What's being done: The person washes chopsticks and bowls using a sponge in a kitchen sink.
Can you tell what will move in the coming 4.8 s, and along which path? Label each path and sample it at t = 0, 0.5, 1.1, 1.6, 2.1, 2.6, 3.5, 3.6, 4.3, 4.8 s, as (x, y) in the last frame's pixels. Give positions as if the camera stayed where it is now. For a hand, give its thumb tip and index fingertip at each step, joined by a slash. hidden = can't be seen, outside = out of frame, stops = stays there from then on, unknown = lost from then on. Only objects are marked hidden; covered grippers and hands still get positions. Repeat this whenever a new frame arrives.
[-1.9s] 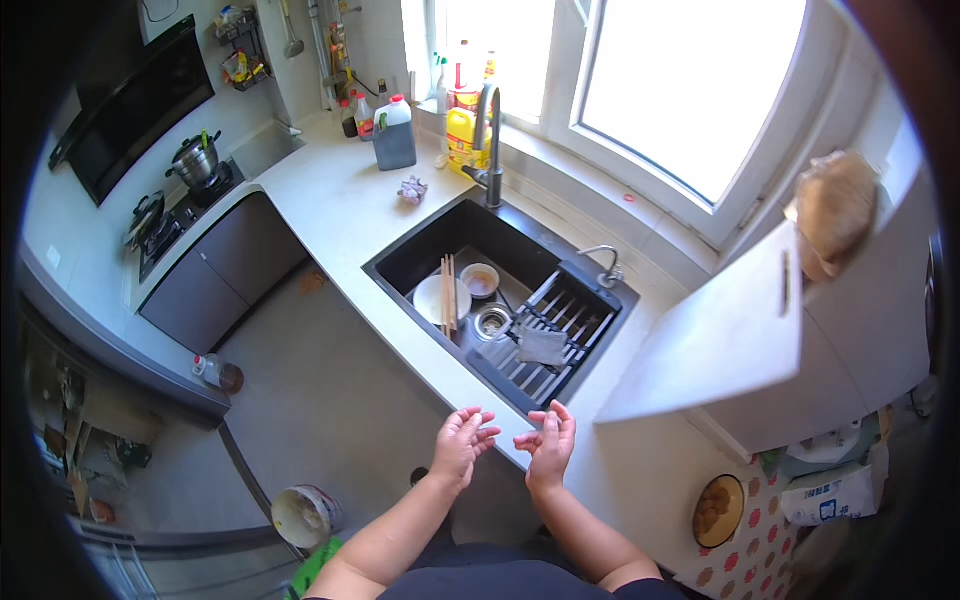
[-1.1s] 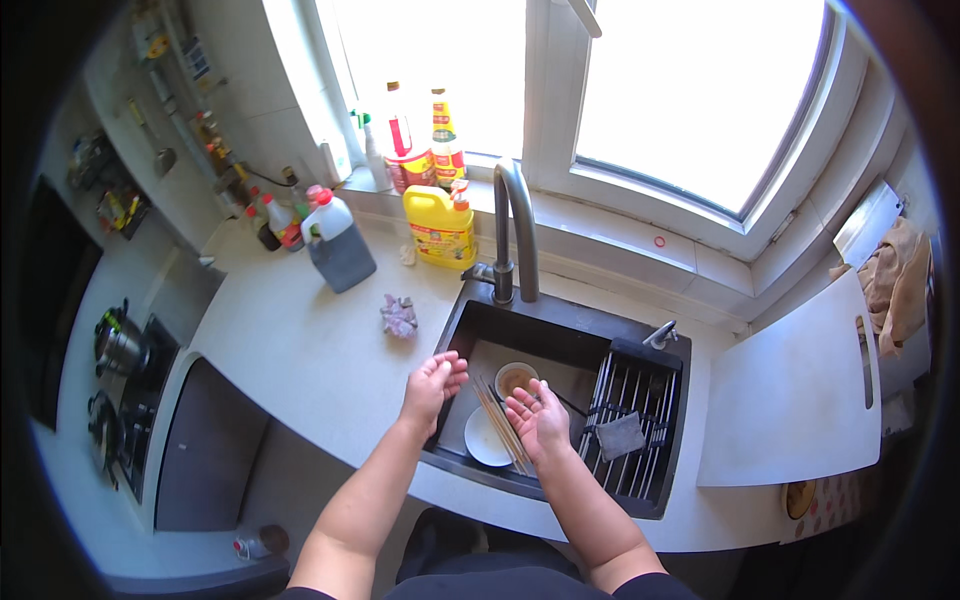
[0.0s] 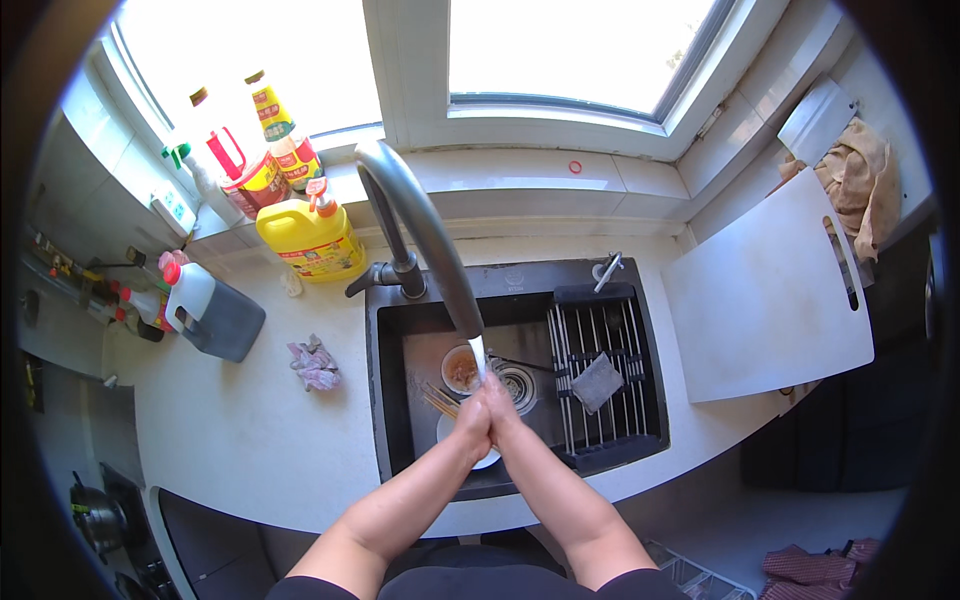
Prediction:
bundle of wooden chopsticks: (442, 402) (442, 402) (477, 395) (483, 417) (470, 393) (465, 401) (464, 416) (462, 419) (483, 408) (487, 408)
single black chopstick: (521, 363) (521, 363) (521, 363) (521, 363) (504, 363) (478, 411) hidden hidden hidden hidden
left hand: (484, 377)/(498, 386) (480, 372)/(491, 376) (471, 418)/(484, 426) (477, 402)/(501, 416) (480, 408)/(486, 417) (477, 416)/(486, 420) (452, 362)/(476, 364) (459, 359)/(483, 362) (476, 347)/(498, 348) (473, 335)/(494, 344)
right hand: (484, 366)/(463, 373) (472, 365)/(458, 372) (471, 407)/(479, 408) (472, 405)/(477, 411) (519, 371)/(519, 364) (483, 408)/(481, 405) (464, 356)/(459, 354) (462, 357)/(461, 353) (508, 343)/(471, 348) (498, 351)/(487, 355)

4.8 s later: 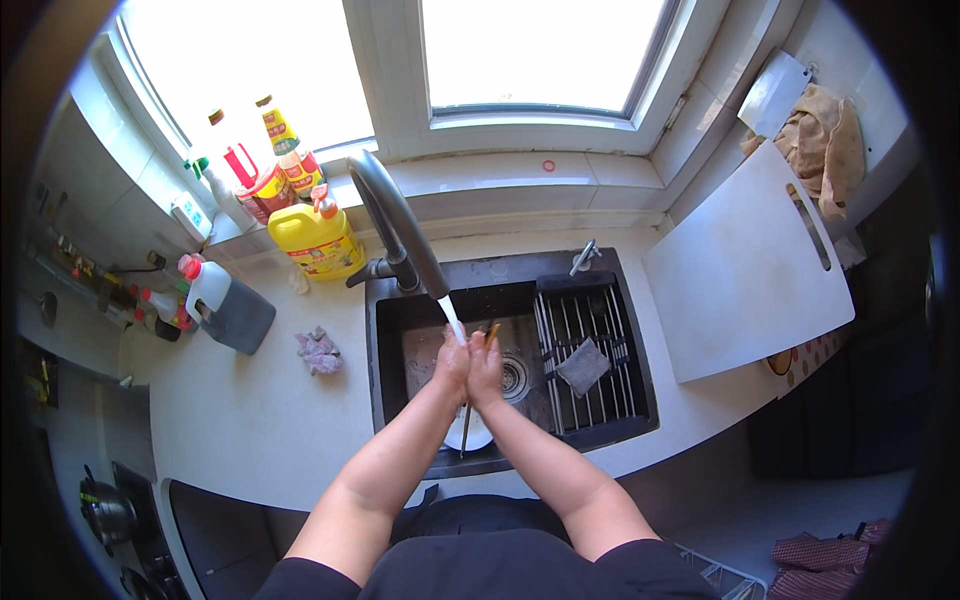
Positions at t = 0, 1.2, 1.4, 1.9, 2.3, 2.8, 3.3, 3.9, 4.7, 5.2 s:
bundle of wooden chopsticks: (475, 390) (470, 388) (488, 367) (483, 371) (470, 382) (470, 390) (472, 374) (470, 401) (455, 411) (471, 415)
gray dish sponge: (583, 366) (583, 366) (583, 366) (583, 366) (583, 366) (583, 366) (575, 360) (476, 350) (458, 377) (483, 351)
left hand: (458, 321)/(479, 330) (465, 344)/(472, 345) (467, 352)/(453, 341) (467, 406)/(457, 414) (458, 402)/(458, 424) (459, 418)/(458, 437) (483, 400)/(478, 409) (477, 427)/(475, 440) (467, 419)/(454, 442) (470, 447)/(459, 449)
right hand: (480, 333)/(472, 339) (462, 341)/(454, 348) (485, 340)/(468, 348) (490, 330)/(479, 344) (475, 346)/(466, 362) (542, 324)/(543, 330) (575, 364)/(578, 360) (479, 346)/(469, 354) (456, 368)/(456, 368) (479, 338)/(486, 355)

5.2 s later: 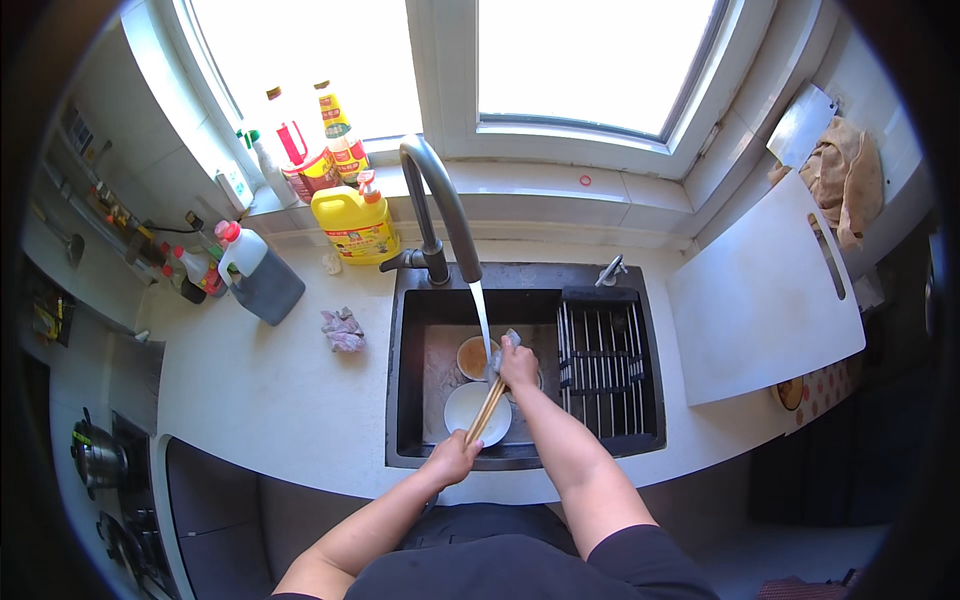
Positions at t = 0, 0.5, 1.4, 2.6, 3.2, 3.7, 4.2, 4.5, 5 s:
bundle of wooden chopsticks: (485, 411) (472, 392) (461, 390) (474, 410) (462, 401) (480, 411) (485, 405) (469, 402) (476, 406)
gray dish sponge: (504, 351) (524, 360) (468, 379) (495, 360) (480, 376) (500, 356) (516, 353) (477, 371) (493, 352)
left hand: (479, 441)/(468, 443) (469, 412)/(469, 432) (465, 393)/(479, 408) (468, 418)/(480, 433) (467, 409)/(470, 424) (477, 421)/(479, 442) (473, 432)/(462, 439) (465, 397)/(475, 416) (485, 425)/(478, 432)
right hand: (502, 339)/(507, 357) (520, 342)/(525, 359) (471, 373)/(464, 379) (495, 354)/(481, 359) (481, 365)/(470, 374) (505, 344)/(488, 353) (516, 346)/(508, 352) (481, 358)/(467, 361) (501, 344)/(486, 360)

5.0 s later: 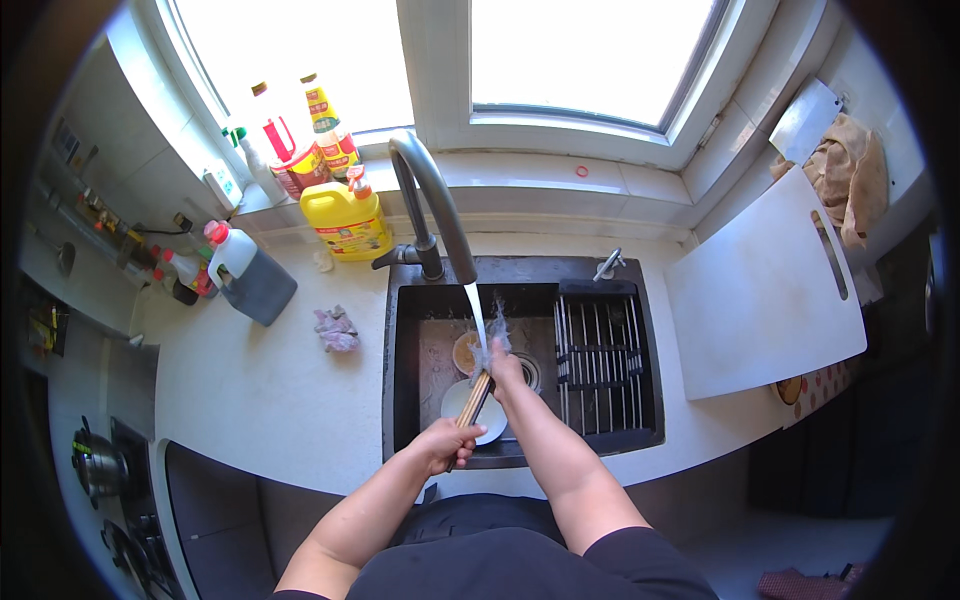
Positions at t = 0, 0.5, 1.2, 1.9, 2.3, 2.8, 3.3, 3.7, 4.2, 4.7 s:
bundle of wooden chopsticks: (473, 405) (461, 399) (472, 409) (462, 395) (471, 398) (475, 399) (481, 372) (471, 358) (382, 355) (362, 360)
gray dish sponge: (489, 348) (477, 370) (491, 347) (518, 360) (490, 358) (474, 374) (488, 392) (497, 401) (490, 422) (473, 419)
left hand: (483, 424)/(476, 431) (456, 407)/(467, 427) (462, 420)/(467, 441) (454, 415)/(458, 436) (471, 404)/(477, 428) (440, 382)/(465, 411) (463, 331)/(475, 341) (476, 353)/(484, 358) (389, 366)/(380, 368) (374, 379)/(358, 366)
right hand: (497, 339)/(482, 355) (475, 361)/(459, 362) (488, 340)/(494, 355) (513, 339)/(513, 353) (489, 348)/(473, 353) (464, 364)/(458, 372) (481, 392)/(479, 398) (488, 410)/(488, 404) (483, 430)/(494, 422) (487, 441)/(477, 418)

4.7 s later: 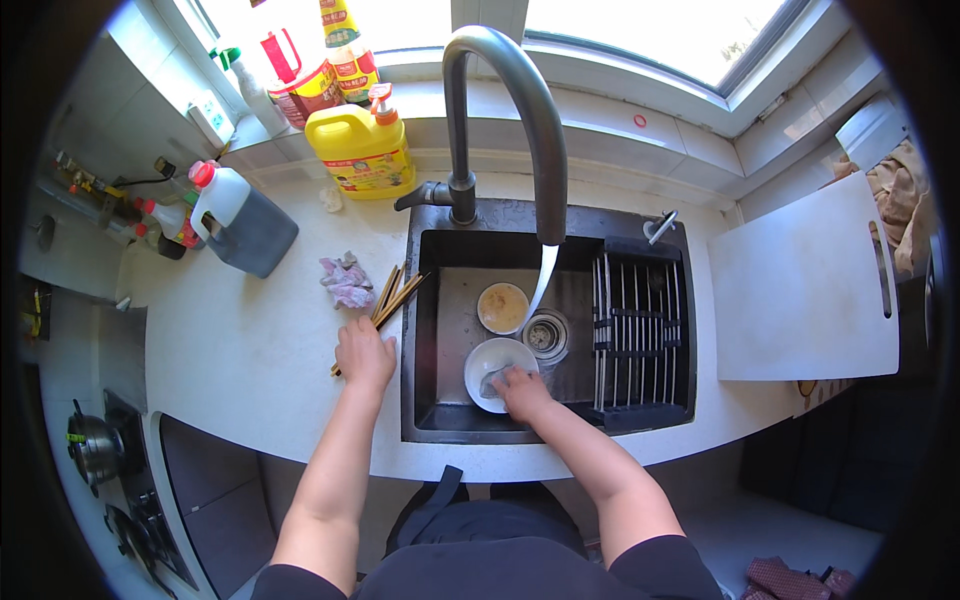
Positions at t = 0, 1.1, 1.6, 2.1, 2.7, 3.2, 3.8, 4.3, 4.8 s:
gray dish sponge: (495, 381) (519, 336) (506, 329) (501, 337) (487, 343) (474, 370) (480, 354) (473, 347) (463, 347)
white ceramic bowl: (499, 374) (508, 355) (528, 324) (530, 308) (513, 304) (499, 331) (501, 304) (503, 313) (497, 321)
left hand: (389, 339)/(371, 324) (452, 313)/(435, 301) (412, 218)/(392, 201) (462, 265)/(439, 266) (476, 317)/(472, 289) (460, 335)/(462, 310) (467, 314)/(461, 281) (465, 323)/(467, 295) (461, 326)/(451, 303)
right hand: (510, 405)/(499, 380) (503, 358)/(504, 348) (515, 352)/(518, 347) (519, 358)/(517, 351) (484, 358)/(485, 328) (490, 381)/(475, 352) (478, 371)/(474, 327) (477, 372)/(473, 333) (464, 363)/(461, 340)

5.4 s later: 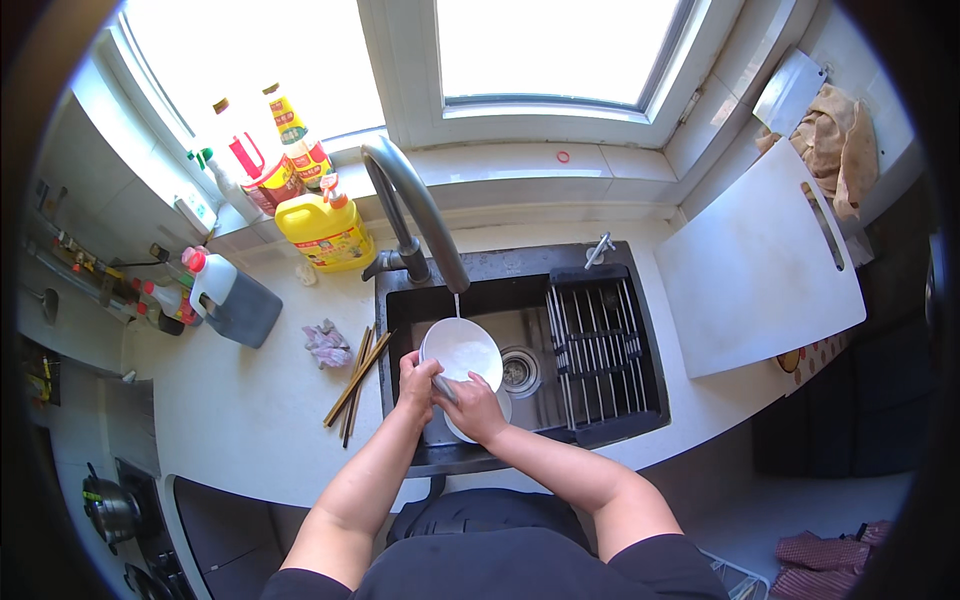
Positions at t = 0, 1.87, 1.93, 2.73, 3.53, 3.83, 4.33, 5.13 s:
gray dish sponge: (444, 388) (529, 327) (527, 329) (465, 338) (457, 330) (480, 315) (480, 354) (468, 333)
white ceramic bowl: (461, 357) (476, 341) (474, 340) (466, 340) (464, 338) (466, 351) (454, 347) (470, 371)
left hand: (434, 365)/(423, 349) (439, 317)/(458, 326) (438, 315)/(453, 325) (438, 338)/(445, 353) (436, 337)/(451, 338) (435, 344)/(449, 347) (421, 334)/(440, 328) (475, 370)/(481, 368)
right hand: (447, 403)/(439, 386) (521, 340)/(514, 323) (524, 331)/(517, 319) (455, 355)/(466, 332) (445, 361)/(447, 326) (479, 311)/(472, 304) (469, 366)/(491, 340) (471, 331)/(477, 316)

